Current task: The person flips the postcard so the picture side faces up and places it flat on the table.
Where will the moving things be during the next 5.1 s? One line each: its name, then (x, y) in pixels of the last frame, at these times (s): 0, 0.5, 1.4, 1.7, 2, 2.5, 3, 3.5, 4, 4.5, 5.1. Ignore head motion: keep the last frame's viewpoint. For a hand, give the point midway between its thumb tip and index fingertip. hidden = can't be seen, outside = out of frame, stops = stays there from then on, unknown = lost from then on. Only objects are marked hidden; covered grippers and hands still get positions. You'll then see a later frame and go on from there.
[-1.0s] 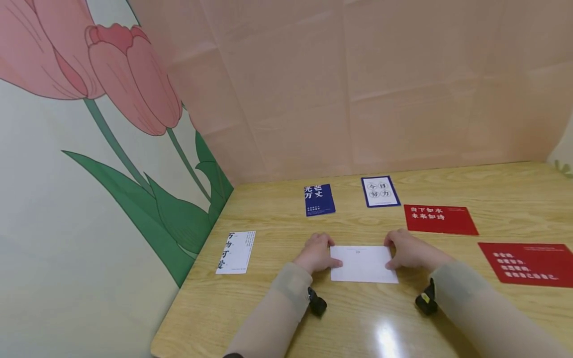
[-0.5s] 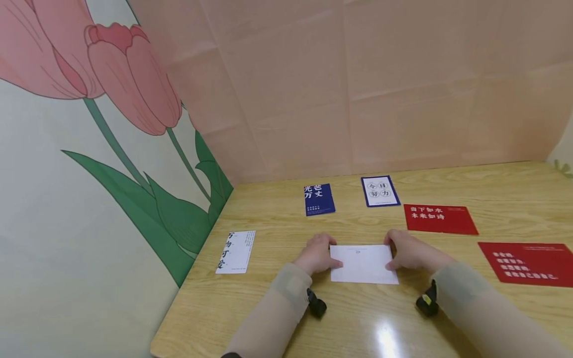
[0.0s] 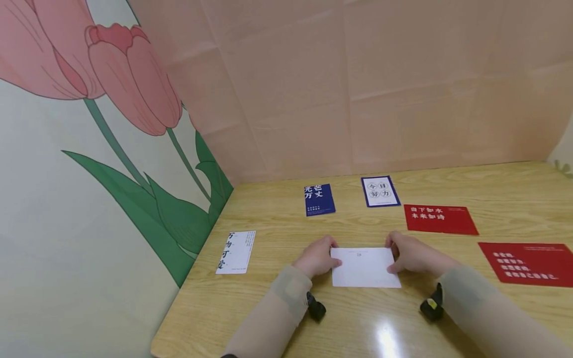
teal postcard with white back: (365, 267) (367, 267) (367, 259) (370, 254) (371, 252) (370, 249) (368, 247) stops
left hand: (351, 256) (351, 252) (350, 243) (349, 241) (350, 244) (348, 244) (345, 237) (342, 235) (346, 236) (350, 242) (351, 245)
right hand: (397, 261) (400, 260) (402, 248) (406, 244) (406, 241) (405, 239) (405, 244) stops

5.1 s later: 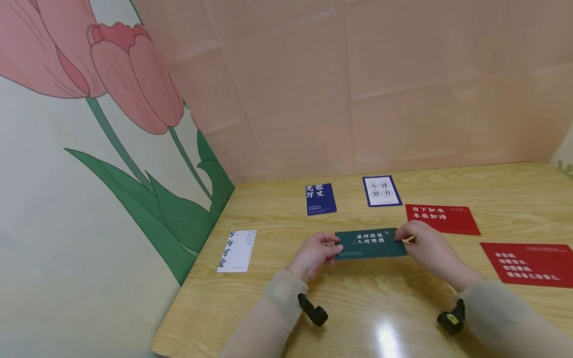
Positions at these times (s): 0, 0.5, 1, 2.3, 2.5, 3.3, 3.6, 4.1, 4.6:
teal postcard with white back: (369, 244) (366, 243) (365, 244) (363, 259) (363, 261) (363, 262) (364, 260) (359, 243) (357, 231)
left hand: (352, 244) (349, 244) (349, 245) (348, 252) (348, 254) (360, 277) (362, 288) (357, 268) (356, 254)
right hand: (408, 245) (405, 239) (401, 239) (395, 253) (395, 256) (392, 279) (393, 292) (386, 269) (382, 256)

